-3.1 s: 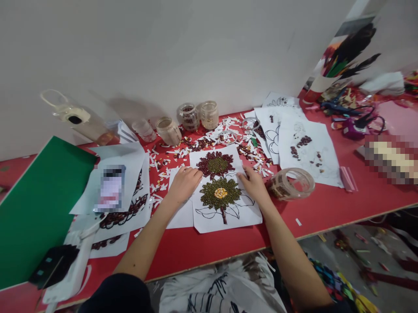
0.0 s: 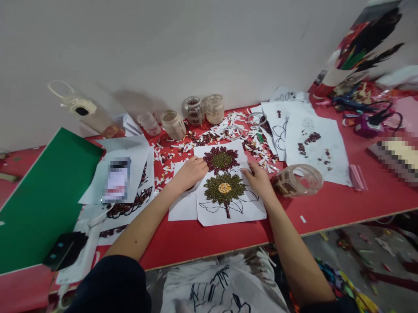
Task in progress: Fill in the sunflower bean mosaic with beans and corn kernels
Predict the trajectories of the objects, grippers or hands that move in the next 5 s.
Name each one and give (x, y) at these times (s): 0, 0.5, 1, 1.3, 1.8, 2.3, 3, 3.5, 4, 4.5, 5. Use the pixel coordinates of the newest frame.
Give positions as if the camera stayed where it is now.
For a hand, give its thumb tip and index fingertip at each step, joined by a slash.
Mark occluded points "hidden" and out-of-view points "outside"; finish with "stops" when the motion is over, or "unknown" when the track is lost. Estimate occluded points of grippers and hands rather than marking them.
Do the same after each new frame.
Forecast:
sunflower bean mosaic sheet: (226, 181) (226, 181) (226, 181) (226, 181) (226, 181) (226, 181) (226, 181) (226, 180) (228, 182) (231, 191) (231, 192)
left hand: (203, 168)/(203, 174) (205, 169)/(202, 173) (190, 167)/(192, 168) (207, 177)/(209, 177) (191, 164)/(192, 166) (198, 165)/(197, 166) (189, 158)/(194, 159) (199, 159)/(201, 161) (190, 190)/(194, 190) (205, 183)/(208, 183) (211, 174)/(211, 176)
right hand: (242, 169)/(240, 164) (243, 169)/(241, 164) (243, 169)/(241, 163) (243, 169)/(241, 163) (243, 169)/(241, 163) (243, 169)/(241, 164) (243, 169)/(240, 165) (243, 169)/(240, 165) (248, 174)/(246, 170) (253, 187)/(251, 179) (253, 187)/(251, 177)

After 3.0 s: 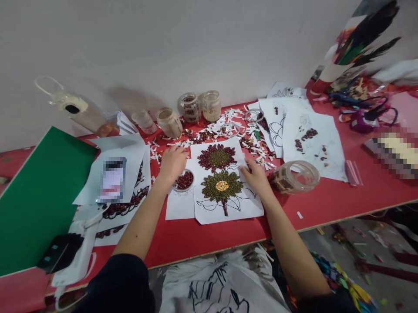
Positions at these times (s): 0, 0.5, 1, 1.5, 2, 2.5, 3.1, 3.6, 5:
sunflower bean mosaic sheet: (223, 178) (224, 177) (226, 179) (229, 189) stops
left hand: (186, 156)/(191, 157) (196, 157)/(198, 159) (188, 188)/(191, 188) (203, 181)/(206, 181) (209, 172)/(209, 174) (207, 170)/(207, 173) (208, 170)/(209, 174) (207, 172)/(208, 176) (199, 164)/(201, 167)
right hand: (241, 166)/(238, 162) (241, 166)/(238, 162) (246, 171)/(243, 168) (251, 184)/(249, 177) stops

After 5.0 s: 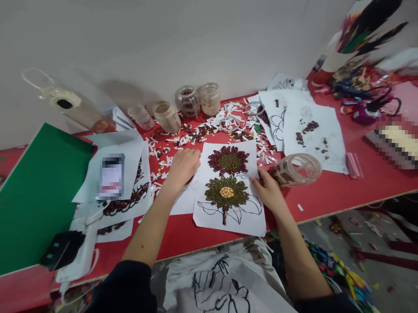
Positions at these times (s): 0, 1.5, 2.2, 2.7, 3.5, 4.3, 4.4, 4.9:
left hand: (198, 159)/(201, 162) (234, 176)/(234, 177) (231, 176)/(234, 176) (235, 177)/(235, 178) (234, 177)/(235, 178) (231, 176)/(232, 178) (232, 176)/(233, 178) (202, 142)/(206, 141)

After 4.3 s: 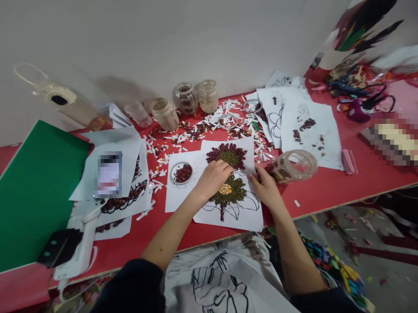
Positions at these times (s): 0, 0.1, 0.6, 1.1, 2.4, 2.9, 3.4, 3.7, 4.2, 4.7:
left hand: (229, 173)/(230, 175) (230, 173)/(231, 175) (200, 139)/(204, 138) (199, 140)/(200, 139) (215, 159)/(220, 160) (234, 174)/(235, 175) (232, 174)/(234, 173) (227, 172)/(233, 171) (228, 176)/(233, 174) (229, 177)/(232, 174)

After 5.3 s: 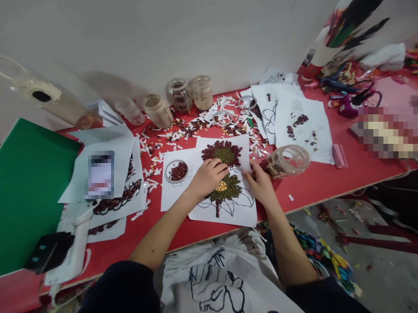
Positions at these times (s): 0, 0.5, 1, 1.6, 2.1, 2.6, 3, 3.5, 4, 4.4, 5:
sunflower bean mosaic sheet: (223, 177) (223, 177) (221, 177) (220, 178) (219, 181) (215, 186) (218, 185) (208, 185) (202, 184) (201, 182) (199, 179)
left hand: (224, 174)/(228, 172) (222, 175)/(229, 172) (192, 214)/(192, 201) (188, 215)/(189, 218) (187, 221)/(189, 224) (182, 237)/(186, 236) (186, 240)/(188, 239) (177, 247)/(180, 243) (170, 249)/(175, 249) (165, 248)/(170, 249) (160, 233)/(166, 236)
right hand: (244, 171)/(241, 162) (242, 167)/(239, 163) (238, 161)/(237, 157) (242, 161)/(238, 156) (242, 164)/(240, 159) (237, 165)/(234, 159) (241, 165)/(239, 159) (231, 161)/(229, 157) (224, 157)/(221, 154) (219, 151)/(215, 147) (211, 146)/(212, 148)

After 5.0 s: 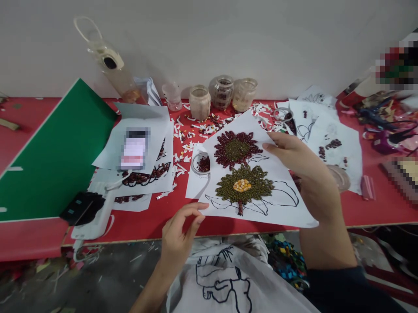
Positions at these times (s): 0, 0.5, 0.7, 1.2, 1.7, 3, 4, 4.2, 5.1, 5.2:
sunflower bean mosaic sheet: (243, 174) (242, 172) (244, 171) (247, 171) (254, 178) (249, 177) stops
left hand: (199, 215)/(200, 219) (195, 212)/(196, 217) (197, 212)/(197, 218) (202, 215)/(202, 219) (220, 220)/(220, 222) (212, 170)/(211, 163) (213, 171)/(211, 153) stops
right hand: (258, 146)/(257, 148) (258, 144)/(252, 144) (261, 143)/(253, 141) (269, 147)/(265, 145) (280, 161)/(279, 159) (250, 161)/(246, 155) (220, 163)/(215, 164) (224, 162)/(217, 158) (226, 156)/(220, 149) (226, 158)/(222, 152)

